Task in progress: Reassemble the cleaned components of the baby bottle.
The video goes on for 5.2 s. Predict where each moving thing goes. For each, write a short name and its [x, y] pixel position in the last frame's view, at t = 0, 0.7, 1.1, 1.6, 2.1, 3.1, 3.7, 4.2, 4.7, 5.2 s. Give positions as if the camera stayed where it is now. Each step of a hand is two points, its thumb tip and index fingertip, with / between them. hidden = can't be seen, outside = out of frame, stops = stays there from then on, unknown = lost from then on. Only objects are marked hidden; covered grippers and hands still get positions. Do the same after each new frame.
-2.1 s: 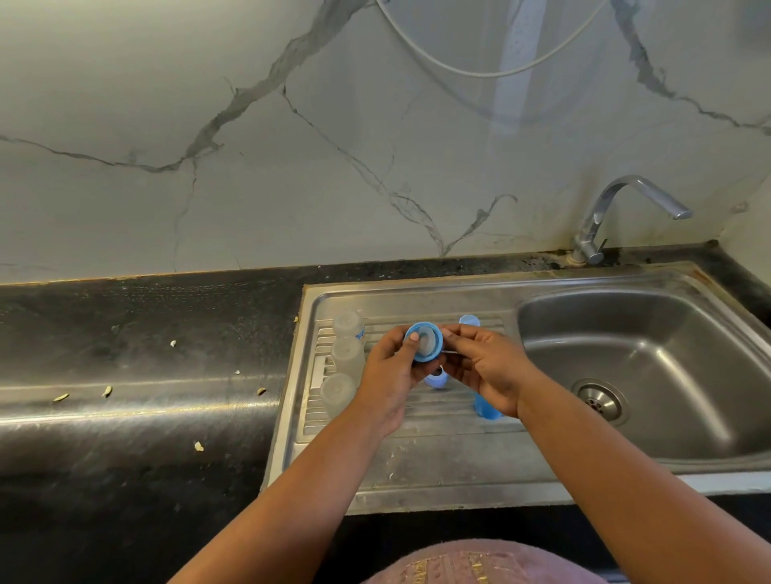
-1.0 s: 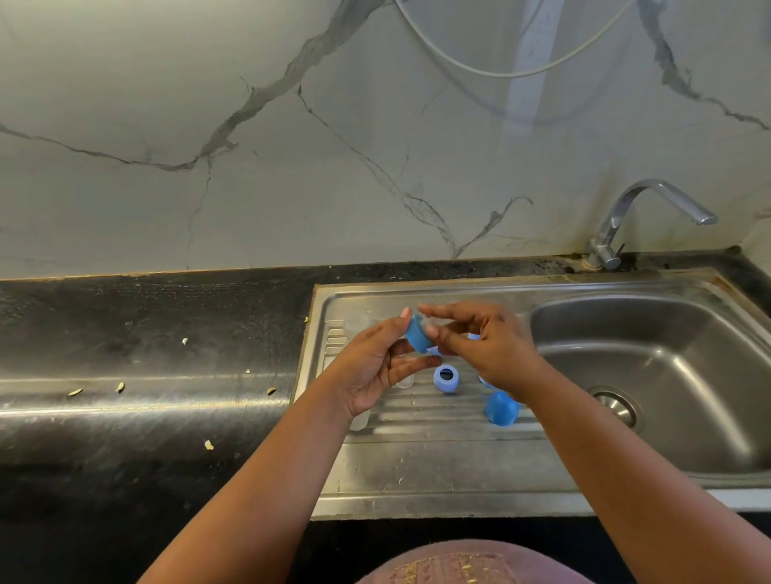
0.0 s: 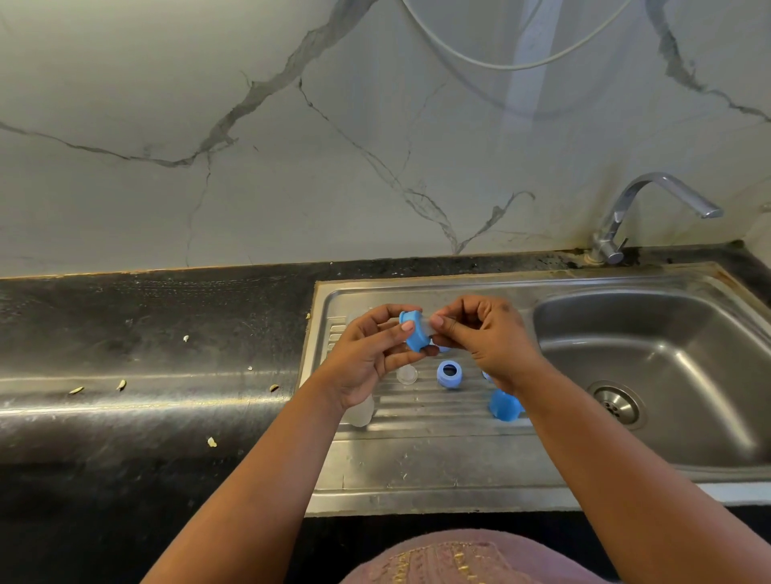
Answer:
sky-blue screw ring: [414, 331] [413, 313] [422, 316] [419, 298] [425, 293] [442, 276] [428, 292] [427, 289] [412, 290] [423, 301]
clear silicone nipple: [429, 328] hidden hidden [433, 293] [436, 289] [443, 278] [431, 295] [445, 283] [433, 277] [439, 296]
left hand: [411, 325]/[421, 312] [408, 305]/[421, 296] [417, 294]/[432, 307] [420, 298]/[426, 279] [438, 311]/[428, 278] [417, 277]/[412, 268] [430, 296]/[434, 288] [445, 307]/[442, 284] [426, 301]/[434, 285] [426, 307]/[432, 285]
right hand: [433, 322]/[432, 322] [427, 313]/[423, 298] [433, 312]/[427, 301] [442, 287]/[434, 281] [438, 297]/[439, 292] [459, 283]/[438, 276] [445, 286]/[426, 288] [441, 279]/[440, 284] [437, 283]/[429, 263] [442, 305]/[443, 293]

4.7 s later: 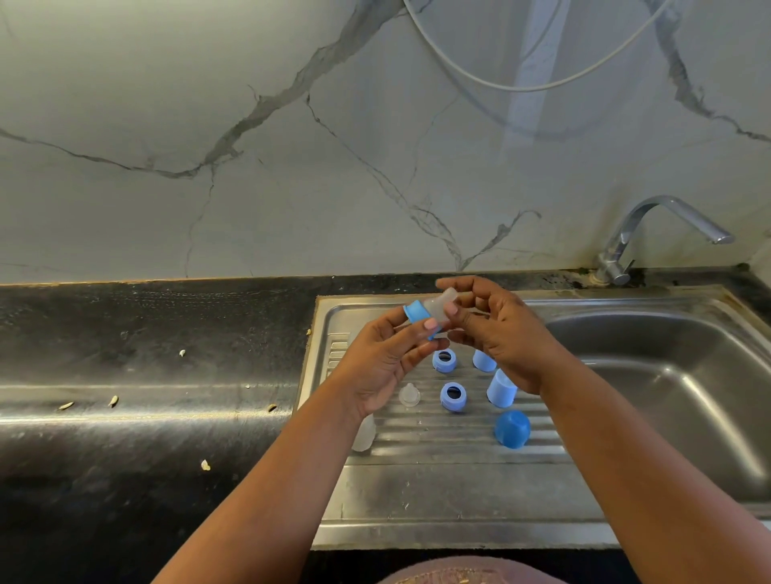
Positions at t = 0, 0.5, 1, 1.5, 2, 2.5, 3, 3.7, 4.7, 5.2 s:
sky-blue screw ring: [420, 315] [431, 327] [418, 330] [416, 350] [417, 390] [425, 377] [440, 369] [470, 369] [477, 344] [451, 361]
clear silicone nipple: [442, 302] [449, 322] [439, 328] [432, 346] [433, 387] [447, 375] [462, 364] [493, 363] [496, 330] [465, 344]
frosted baby bottle body: [364, 432] [364, 432] [364, 432] [364, 432] [350, 420] [374, 387] [394, 389] [420, 385] [449, 385] [430, 403]
left hand: [436, 328]/[443, 311] [435, 334]/[440, 310] [430, 358]/[421, 314] [396, 354]/[383, 324] [381, 426]/[348, 377] [345, 380]/[350, 369] [376, 387]/[376, 368] [409, 403]/[398, 368] [445, 397]/[429, 383] [455, 432]/[429, 388]
right hand: [446, 308]/[438, 287] [451, 332]/[453, 318] [454, 323]/[448, 315] [442, 345]/[437, 337] [436, 377]/[425, 368] [425, 398]/[430, 359] [442, 386]/[440, 354] [474, 369]/[469, 357] [483, 337]/[463, 330] [447, 363]/[446, 349]

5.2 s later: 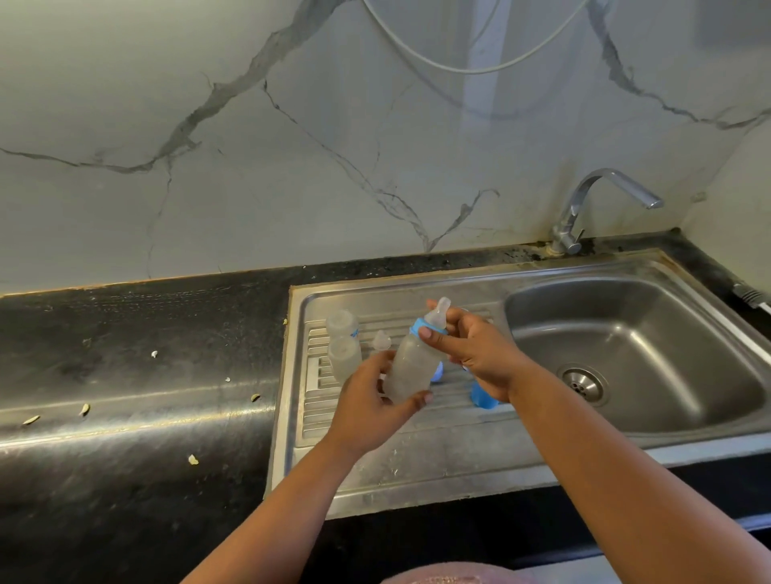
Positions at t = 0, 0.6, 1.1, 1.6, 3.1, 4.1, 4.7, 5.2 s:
sky-blue screw ring: [426, 330] [411, 332] [434, 333] [476, 308] [440, 234] stops
clear silicone nipple: [438, 313] [418, 313] [445, 316] hidden hidden hidden hidden hidden
frosted baby bottle body: [411, 368] [397, 369] [414, 364] [452, 332] [439, 247] [436, 252] stops
dark blue domed cap: [484, 395] [484, 395] [498, 361] [497, 293] [441, 221] stops
periwinkle screw ring: [436, 372] [436, 372] [436, 372] [436, 372] [436, 372] [428, 369] [396, 393] [372, 390]
left hand: [435, 394]/[408, 358] [417, 385]/[398, 366] [431, 381]/[414, 355] [465, 354]/[439, 310] [434, 260]/[431, 239] [385, 367]/[389, 351] [373, 371]/[374, 370] [369, 388]/[374, 382]
right hand: [424, 331]/[421, 319] [480, 325]/[490, 302] [492, 368]/[487, 349] [498, 306]/[482, 284] [438, 254]/[447, 233] [429, 376]/[418, 356] [394, 389]/[403, 368] [397, 359]/[391, 366]

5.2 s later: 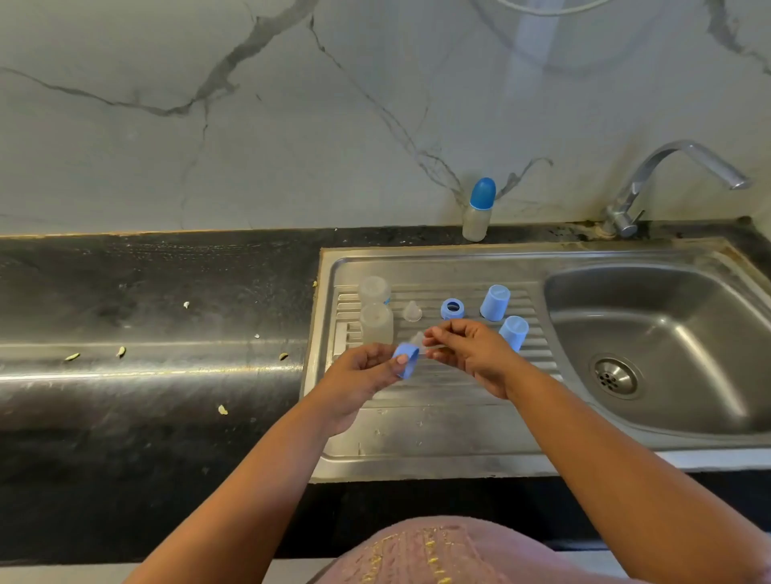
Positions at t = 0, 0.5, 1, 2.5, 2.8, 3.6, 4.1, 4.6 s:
periwinkle screw ring: [405, 360] [375, 332] [434, 315] [445, 313] [443, 302] [446, 282] [455, 285] [456, 289]
clear silicone nipple: [418, 341] [432, 341] [461, 324] hidden [461, 295] [470, 278] hidden hidden
left hand: [405, 358]/[409, 353] [364, 332]/[376, 319] [427, 318]/[433, 300] [460, 303]/[458, 296] [450, 280]/[457, 283] [463, 288]/[459, 266] [460, 279]/[462, 265] [469, 287]/[461, 271]
right hand: [433, 332]/[426, 338] [427, 338]/[435, 340] [457, 299]/[466, 305] [466, 310]/[459, 301] [471, 292]/[463, 286] [485, 278]/[479, 264] [471, 285]/[470, 270] [472, 283]/[470, 274]

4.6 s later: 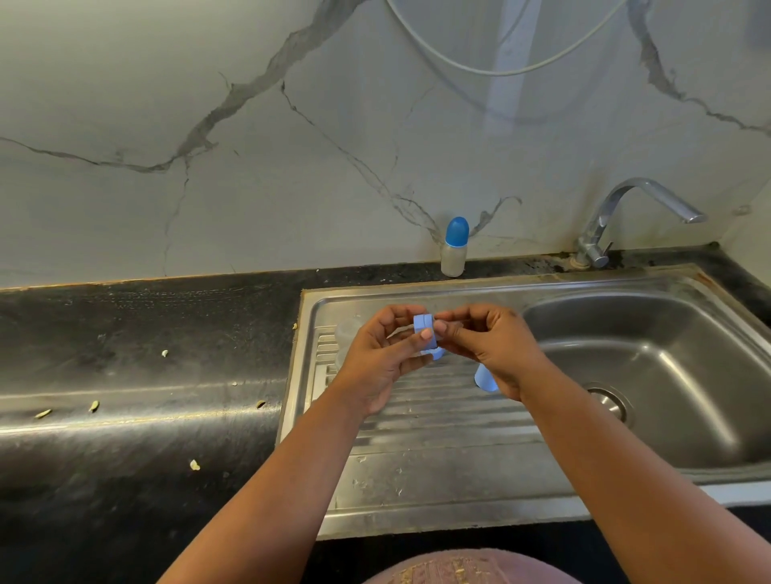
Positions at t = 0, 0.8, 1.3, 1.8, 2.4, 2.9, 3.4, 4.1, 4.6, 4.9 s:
periwinkle screw ring: [424, 331] [426, 372] [423, 367] [411, 335] [425, 334] [425, 338] [426, 316] [424, 327] [430, 340] [457, 332]
clear silicone nipple: hidden [444, 372] [442, 366] [433, 330] [445, 326] [443, 327] [443, 308] [437, 306] [437, 324] [469, 316]
frosted baby bottle body: hidden [351, 374] [345, 348] [368, 346] [382, 344] [387, 358] [391, 348] [406, 361] [412, 368] [434, 361]
periwinkle flat-topped cap: [487, 378] [487, 378] [487, 378] [487, 378] [487, 378] [487, 378] [487, 378] [485, 376] [484, 375] [501, 309]
left hand: [431, 333]/[427, 315] [348, 359]/[317, 343] [360, 356]/[332, 347] [354, 348]/[353, 338] [372, 358]/[364, 334] [387, 384]/[376, 355] [403, 378]/[379, 332] [418, 379]/[400, 361] [431, 382]/[409, 378] [449, 379]/[431, 356]
right hand: [437, 327]/[436, 317] [438, 367]/[426, 358] [419, 372]/[424, 355] [409, 347]/[407, 319] [437, 346]/[424, 315] [429, 341]/[420, 317] [415, 309]/[424, 331] [432, 310]/[419, 318] [488, 374]/[478, 357] [505, 305]/[504, 293]

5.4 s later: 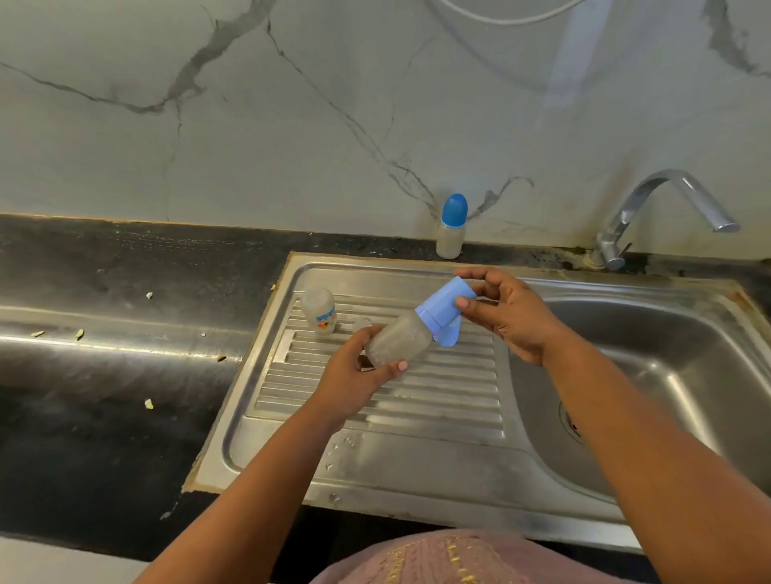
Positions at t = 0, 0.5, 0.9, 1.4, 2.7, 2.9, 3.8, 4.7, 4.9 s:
periwinkle screw ring: [430, 320] [446, 280] [421, 265] [400, 218] stops
frosted baby bottle body: [399, 342] [419, 315] [414, 305] [405, 252] [397, 237] stops
periwinkle flat-topped cap: [449, 300] [460, 259] [425, 241] [395, 193] [399, 199] stops
periwinkle screw ring: [401, 331] [401, 331] [401, 331] [401, 331] [401, 331] [401, 331] [352, 360] [351, 321] [358, 325]
clear silicone nipple: [363, 324] [363, 324] [363, 324] [363, 324] [363, 324] [363, 324] [363, 324] [387, 331] [372, 315]
left hand: [408, 362]/[394, 327] [425, 330]/[420, 315] [406, 308]/[421, 317] [403, 251]/[397, 240] [367, 256]/[369, 247] [338, 314]/[360, 300] [336, 367]/[340, 349] [310, 317]/[331, 314] [326, 316]/[337, 317]
right hand: [457, 302]/[456, 274] [464, 260]/[464, 243] [433, 253]/[432, 228] [412, 242]/[423, 215] [406, 249]/[411, 255] [393, 327]/[380, 313] [362, 333]/[372, 328] [382, 315]/[386, 318] [374, 301]/[374, 306]

